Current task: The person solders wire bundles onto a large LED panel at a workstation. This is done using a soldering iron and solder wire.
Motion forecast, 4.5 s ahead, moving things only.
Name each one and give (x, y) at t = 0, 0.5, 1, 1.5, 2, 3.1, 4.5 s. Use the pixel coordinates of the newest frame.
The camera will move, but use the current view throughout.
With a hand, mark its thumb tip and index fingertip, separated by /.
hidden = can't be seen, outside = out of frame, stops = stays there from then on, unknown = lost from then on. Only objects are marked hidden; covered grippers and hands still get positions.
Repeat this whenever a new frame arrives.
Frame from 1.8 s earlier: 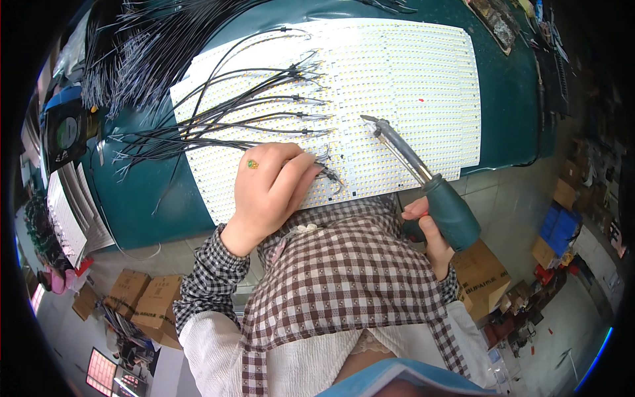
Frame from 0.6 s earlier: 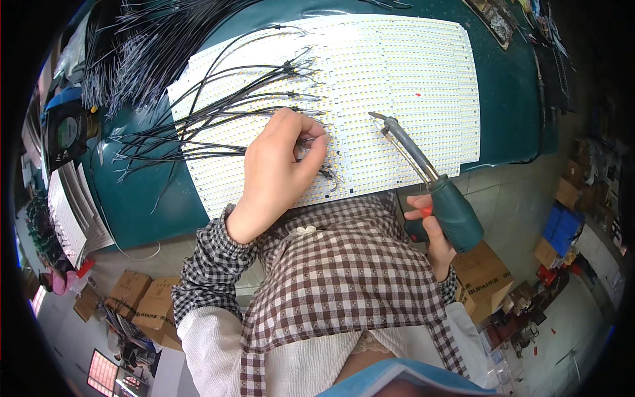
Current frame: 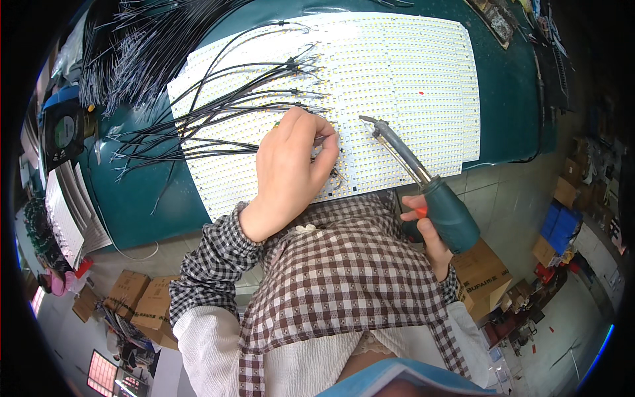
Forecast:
green soldering gun: (435, 190) (425, 196) (418, 189) (420, 188) (424, 189) (434, 176) (434, 174)
black lead wire: (223, 142) (224, 140) (221, 130) (224, 126) (217, 112) stops
black lead wire: (223, 153) (223, 153) (223, 153) (223, 153) (223, 153) (213, 173) (212, 167)
left hand: (330, 139)/(323, 134) (328, 140)/(323, 137) (326, 134)/(320, 129) (324, 131)/(318, 127) (322, 141)/(315, 128) (301, 160)/(303, 149) (302, 151)/(315, 145)
right hand: (420, 219)/(415, 193) (398, 227)/(414, 196) (390, 223)/(406, 191) (392, 220)/(406, 192) (397, 219)/(412, 190) (413, 207)/(414, 192) (411, 205)/(414, 186)

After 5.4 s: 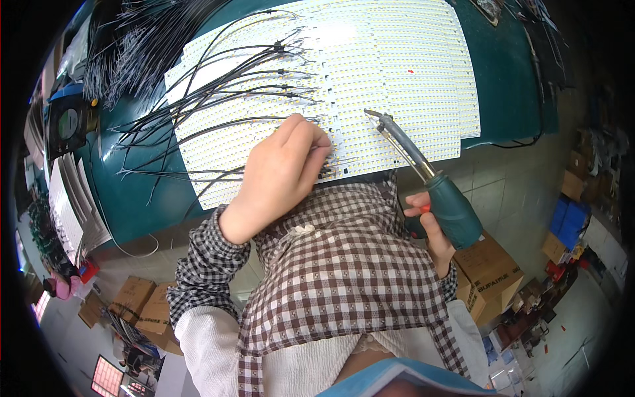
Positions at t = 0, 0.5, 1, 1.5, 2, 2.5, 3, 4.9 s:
green soldering gun: (439, 184) (425, 189) (420, 199) (422, 200) (421, 201) (417, 202) (427, 201) (424, 200)
right hand: (415, 216)/(421, 192) (399, 223)/(414, 191) (394, 232)/(408, 199) stops

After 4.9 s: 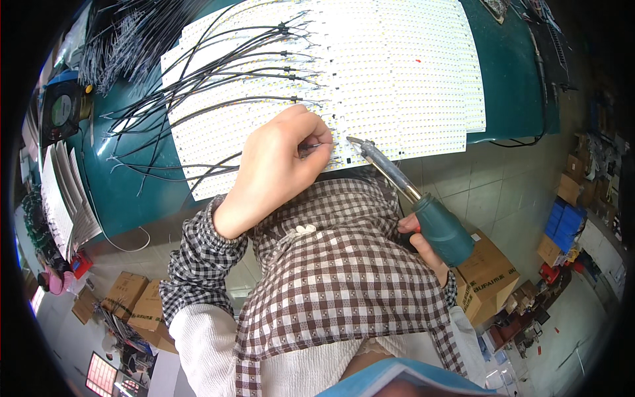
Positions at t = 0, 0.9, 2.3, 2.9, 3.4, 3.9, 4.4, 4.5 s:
green soldering gun: (427, 205) (421, 210) (433, 200) (426, 207) (418, 210) (414, 211) (424, 213) (425, 214)

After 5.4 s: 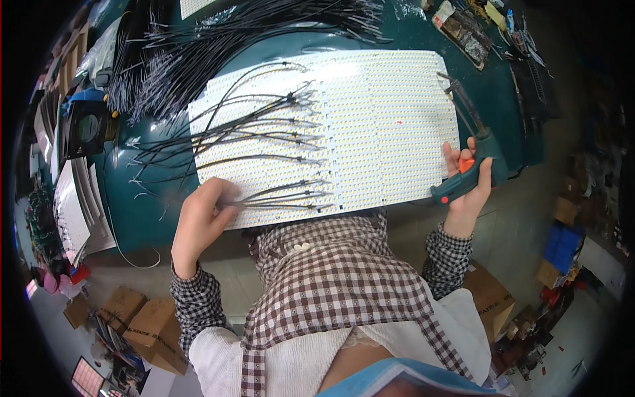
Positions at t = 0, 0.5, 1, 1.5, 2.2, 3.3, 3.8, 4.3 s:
green soldering gun: (483, 151) (481, 132) (480, 128) (467, 126) (461, 114) (472, 120) (488, 129) (493, 146)
white LED panel: (327, 137) (327, 137) (328, 139) (296, 143) (285, 137) (160, 218) (77, 242) (87, 209)
left hand: (235, 211)/(231, 193) (224, 175)/(192, 124) (215, 222)/(198, 165) (194, 228)/(183, 220) (205, 210)/(192, 218) (143, 283)/(132, 267) (76, 299)/(77, 292) (91, 268)/(85, 269)
right hand: (490, 160)/(470, 140) (491, 149)/(470, 131) (489, 147)/(467, 129) (473, 141)/(450, 123) (470, 132)/(446, 112) (486, 127)/(466, 107) (497, 134)/(480, 116) (495, 141)/(482, 128)

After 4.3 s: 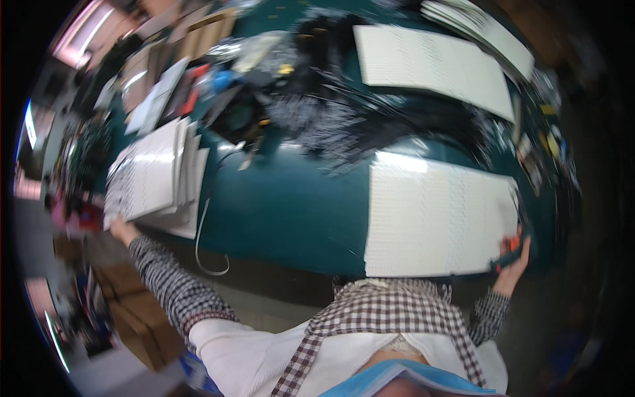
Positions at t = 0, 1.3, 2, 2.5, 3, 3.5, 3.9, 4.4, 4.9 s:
green soldering gun: (522, 241) (519, 253) (519, 252) (520, 255) (523, 251) (521, 253) (531, 247) (530, 237) (525, 231)
stack of white LED panels: (442, 216) (439, 221) (425, 229) stops
small bundle of black wires: hidden hidden (409, 113) (420, 86) (406, 82) (403, 223) (405, 231) stops
black lead wire: hidden hidden hidden hidden hidden hidden (398, 206) (379, 190) (382, 194)
black lead wire: hidden hidden hidden hidden hidden hidden (423, 202) (430, 185) (430, 185)
left hand: (115, 222)/(108, 218) (358, 209)/(350, 180) (407, 121)/(416, 111) (420, 94)/(418, 85) (404, 88)/(401, 78) (417, 236)/(417, 220) (410, 214)/(413, 209) (392, 196)/(393, 184) (430, 203)/(428, 196)
right hand: (525, 237)/(516, 227) (520, 259)/(511, 245) (522, 264)/(510, 244) (527, 266)/(513, 247) (527, 263)/(514, 245) (526, 262)/(513, 244) (532, 260)/(519, 241) (528, 252)/(521, 234) (523, 246)/(516, 231)

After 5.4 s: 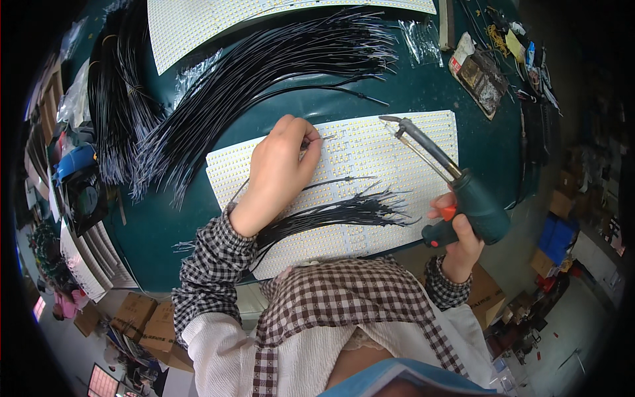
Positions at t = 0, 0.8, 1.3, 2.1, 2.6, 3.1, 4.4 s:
green soldering gun: (463, 187) (441, 191) (430, 190) (420, 190) (418, 189) (427, 187) (423, 189)
black lead wire: (251, 179) (255, 177) (256, 174) (258, 173) (258, 172) (259, 172) (262, 169)
left hand: (316, 143)/(310, 138) (323, 145)/(317, 143) (324, 146)/(319, 142) (326, 146)/(319, 143) (326, 146)/(319, 144) (326, 146)/(319, 143) (331, 146)/(326, 142)
right hand: (461, 215)/(453, 180) (428, 220)/(431, 192) (415, 219)/(417, 203) (403, 219)/(410, 208) (401, 220)/(409, 204) (408, 220)/(413, 208) (407, 220)/(412, 206)

